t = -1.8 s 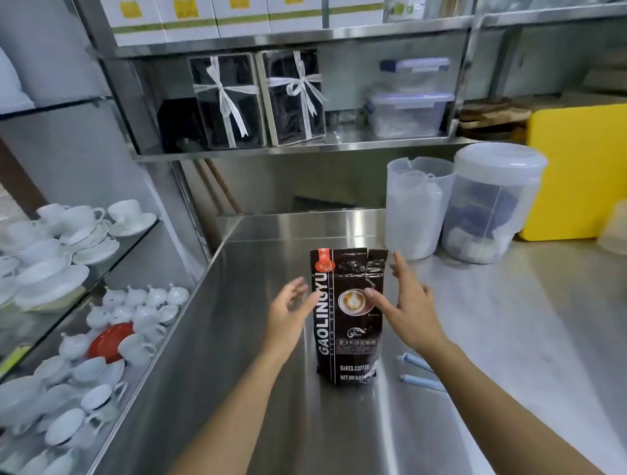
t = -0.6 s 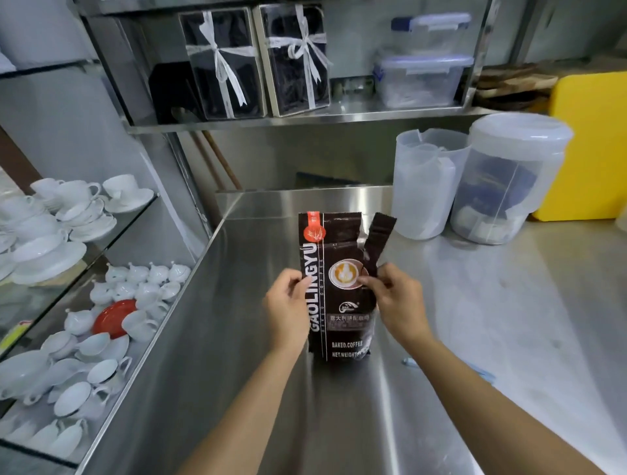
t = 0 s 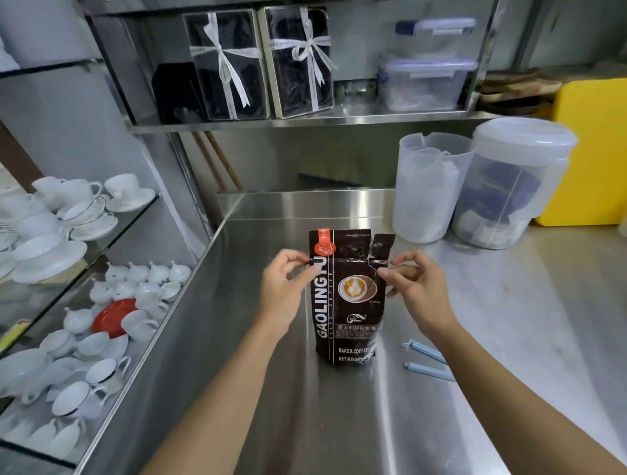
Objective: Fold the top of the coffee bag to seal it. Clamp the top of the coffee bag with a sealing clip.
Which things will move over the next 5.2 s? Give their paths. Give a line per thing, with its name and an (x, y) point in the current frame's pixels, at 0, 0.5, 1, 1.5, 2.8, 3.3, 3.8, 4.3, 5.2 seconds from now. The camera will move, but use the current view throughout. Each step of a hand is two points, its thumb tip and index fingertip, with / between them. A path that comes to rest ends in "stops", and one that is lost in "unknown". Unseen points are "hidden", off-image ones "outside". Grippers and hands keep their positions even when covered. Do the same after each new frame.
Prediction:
dark brown coffee bag: (349, 299) (347, 299) (349, 310) (349, 311) (345, 312) (346, 313) stops
light blue sealing clip: (433, 362) (433, 362) (433, 362) (433, 362) (433, 362) (433, 362) (433, 362) (440, 364) (443, 314)
left hand: (319, 267)/(312, 261) (322, 261)/(316, 249) (305, 272)/(325, 275) (332, 271)/(334, 256) (350, 262)/(356, 260) (366, 258)/(368, 259) (380, 259)/(379, 261) (379, 262)/(382, 263) (377, 258)/(378, 258)
right hand: (378, 270)/(390, 265) (376, 268)/(383, 255) (392, 273)/(373, 263) (371, 269)/(369, 255) (375, 268)/(373, 263) (371, 269)/(373, 264) (373, 269)/(384, 239) (437, 374)/(438, 341) (450, 327)/(454, 325)

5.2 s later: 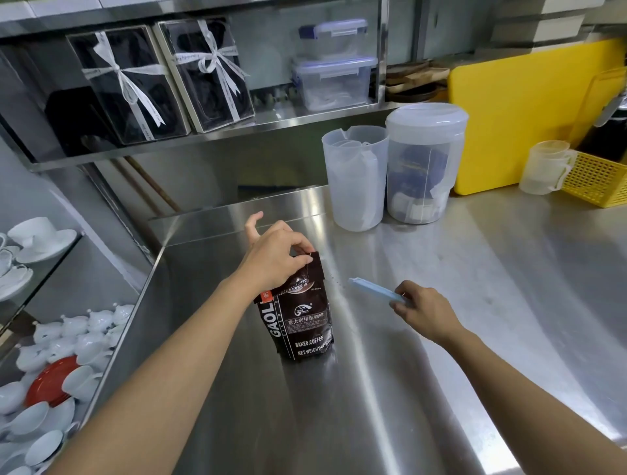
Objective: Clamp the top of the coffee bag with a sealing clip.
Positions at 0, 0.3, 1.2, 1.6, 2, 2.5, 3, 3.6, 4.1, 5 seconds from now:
dark brown coffee bag: (297, 309) (297, 309) (297, 306) (299, 305) (300, 304) (298, 304) (298, 303) (296, 297) (295, 294) (295, 300)
light blue sealing clip: (384, 292) (372, 285) (360, 262) (343, 263) (314, 258) (283, 255) (243, 264) (281, 256) (274, 254) (264, 264)
left hand: (313, 252)/(314, 252) (312, 250)/(314, 251) (311, 247)/(312, 246) (314, 246)/(315, 246) (313, 249)/(315, 249) (311, 247)/(313, 245) (312, 245)/(312, 246) (286, 252)/(282, 245) (256, 267)/(255, 258) (257, 272)/(252, 264)
right hand: (395, 302)/(398, 300) (377, 296)/(388, 286) (365, 279)/(372, 267) (349, 285)/(352, 271) (316, 267)/(313, 244) (296, 269)/(295, 236) (295, 270)/(291, 238) (291, 269)/(295, 235) (294, 254)/(291, 239) (272, 269)/(266, 251)

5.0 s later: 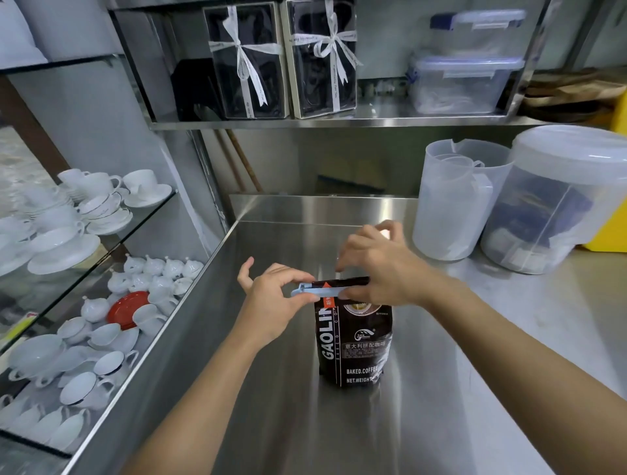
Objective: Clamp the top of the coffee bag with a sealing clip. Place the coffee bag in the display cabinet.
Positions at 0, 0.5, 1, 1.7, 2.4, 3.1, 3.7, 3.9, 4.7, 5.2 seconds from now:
dark brown coffee bag: (354, 334) (347, 354) (343, 379) (343, 384) (353, 366) (354, 340) (350, 341) (312, 350) hidden hidden
light blue sealing clip: (333, 291) (317, 321) (309, 348) (304, 351) (329, 336) (354, 306) (346, 300) (298, 302) hidden hidden
left hand: (320, 288)/(318, 279) (313, 325)/(304, 310) (303, 354)/(294, 346) (283, 354)/(282, 366) (336, 354)/(325, 328) (342, 344)/(322, 304) (346, 366)/(320, 322) (314, 379)/(278, 341) unknown
right hand: (337, 291)/(336, 268) (311, 324)/(322, 315) (301, 343)/(323, 337) (307, 344)/(324, 346) (313, 346)/(317, 304) (371, 357)/(381, 299) (358, 378)/(366, 316) (325, 388)/(326, 320) unknown

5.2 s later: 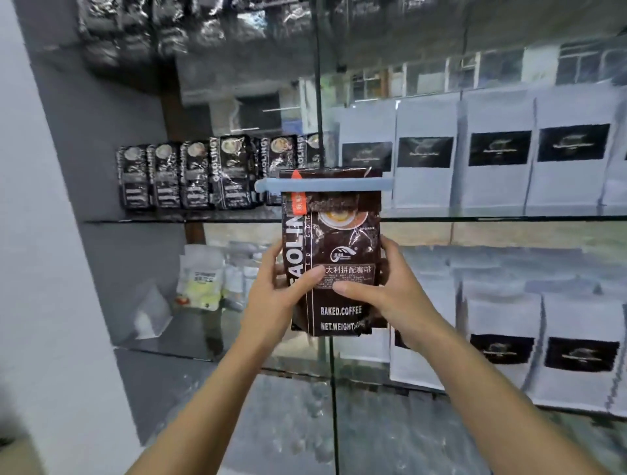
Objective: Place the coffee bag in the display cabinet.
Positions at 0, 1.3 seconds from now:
dark brown coffee bag: (332, 253) (271, 174)
light blue sealing clip: (324, 184) (266, 138)
left hand: (323, 272)/(298, 239) (265, 175)/(256, 170)
right hand: (333, 287)/(361, 233) (270, 179)/(277, 170)

